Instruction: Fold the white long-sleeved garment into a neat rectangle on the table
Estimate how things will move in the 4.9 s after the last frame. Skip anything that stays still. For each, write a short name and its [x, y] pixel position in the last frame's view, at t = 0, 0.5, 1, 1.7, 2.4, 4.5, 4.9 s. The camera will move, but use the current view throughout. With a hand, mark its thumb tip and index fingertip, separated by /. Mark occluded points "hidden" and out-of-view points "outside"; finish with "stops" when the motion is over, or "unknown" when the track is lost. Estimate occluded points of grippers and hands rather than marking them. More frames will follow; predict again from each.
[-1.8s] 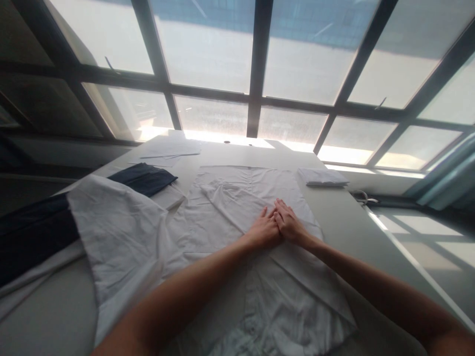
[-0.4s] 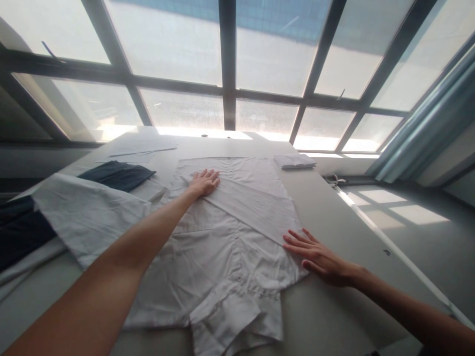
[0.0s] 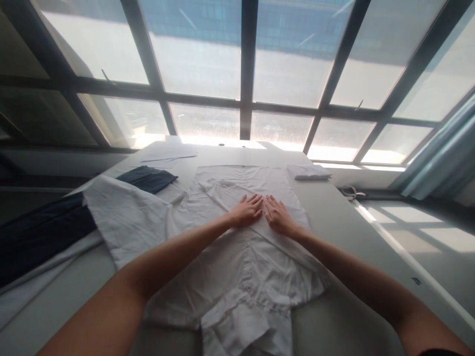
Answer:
left hand: [261, 208]/[264, 197] [226, 184]/[223, 177] [170, 183]/[166, 174] [95, 167]/[102, 167] [244, 240]/[249, 220] [165, 228]/[172, 217] [179, 222]/[185, 211]
right hand: [266, 212]/[264, 200] [262, 215]/[262, 203] [263, 216]/[261, 205] [264, 216]/[262, 206] [264, 212]/[261, 203] [270, 168]/[277, 164] [269, 166]/[275, 162]

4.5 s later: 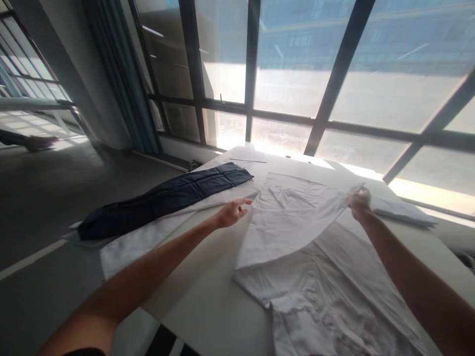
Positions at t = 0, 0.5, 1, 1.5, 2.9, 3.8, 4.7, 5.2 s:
left hand: [250, 210]/[253, 204] [255, 209]/[258, 203] [247, 261]/[255, 241] [237, 273]/[248, 273] [236, 276]/[246, 279] [260, 218]/[267, 213] [267, 234]/[273, 220] [266, 231]/[273, 223]

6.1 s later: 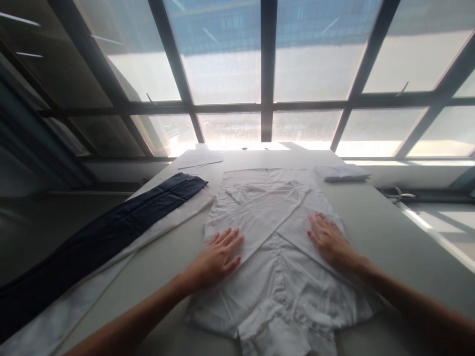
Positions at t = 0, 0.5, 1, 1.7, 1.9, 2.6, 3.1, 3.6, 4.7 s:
left hand: [240, 256]/[245, 236] [247, 241]/[250, 224] [242, 231]/[248, 219] [240, 230]/[248, 219] stops
right hand: [308, 229]/[307, 215] [308, 220]/[307, 207] [305, 212]/[305, 202] [323, 205]/[318, 196] [323, 206]/[318, 198] [323, 212]/[319, 203] stops

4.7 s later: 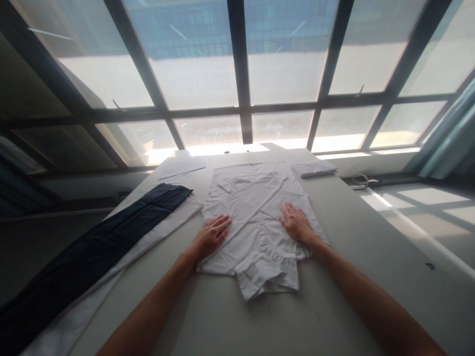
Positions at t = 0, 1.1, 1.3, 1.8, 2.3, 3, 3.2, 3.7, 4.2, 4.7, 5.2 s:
left hand: [227, 232]/[232, 221] [225, 232]/[232, 222] [225, 232]/[232, 222] [225, 233]/[232, 223] [226, 236]/[232, 224] [217, 249]/[221, 236] [216, 251]/[220, 238] [227, 252]/[231, 237] [226, 254]/[231, 240] [256, 269]/[260, 246] [255, 280]/[262, 257]

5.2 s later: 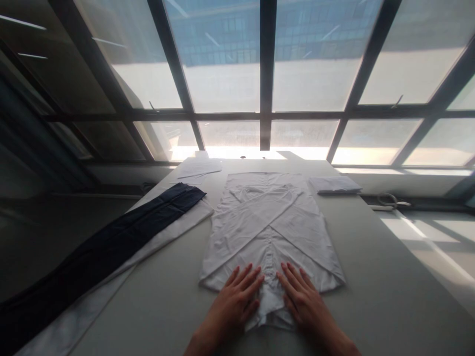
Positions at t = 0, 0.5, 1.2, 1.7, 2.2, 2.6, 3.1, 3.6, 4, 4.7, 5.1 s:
left hand: [256, 303]/[266, 278] [245, 330]/[260, 289] [247, 307]/[262, 296] [249, 263]/[240, 280] [250, 265]/[247, 258] [247, 268]/[245, 247] [269, 279]/[278, 254] [270, 284]/[270, 255] [248, 290]/[249, 261] [258, 250]/[262, 236] [245, 242]/[253, 238]
right hand: [287, 296]/[274, 275] [309, 319]/[286, 291] [307, 315]/[284, 288] [294, 266]/[297, 284] [293, 264]/[291, 263] [298, 264]/[297, 251] [272, 272]/[265, 250] [284, 278]/[287, 256] [294, 286]/[298, 263] [275, 252]/[270, 236] [291, 253]/[284, 248]

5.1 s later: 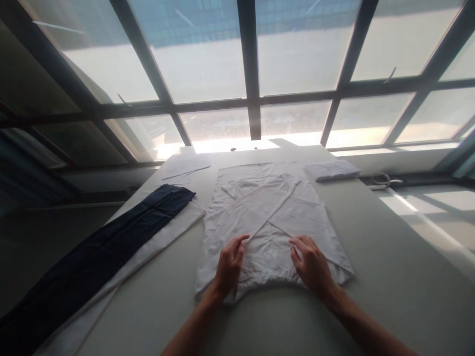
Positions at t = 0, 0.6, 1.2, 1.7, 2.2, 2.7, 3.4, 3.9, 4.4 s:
left hand: [243, 244]/[251, 237] [241, 245]/[248, 242] [254, 261]/[263, 244] stops
right hand: [294, 249]/[286, 244] [296, 250]/[290, 246] [279, 268]/[271, 248] [281, 266]/[273, 247] [282, 265]/[274, 246] [290, 254]/[282, 236] [302, 241]/[299, 227] [335, 228]/[335, 222] [322, 228]/[316, 217]

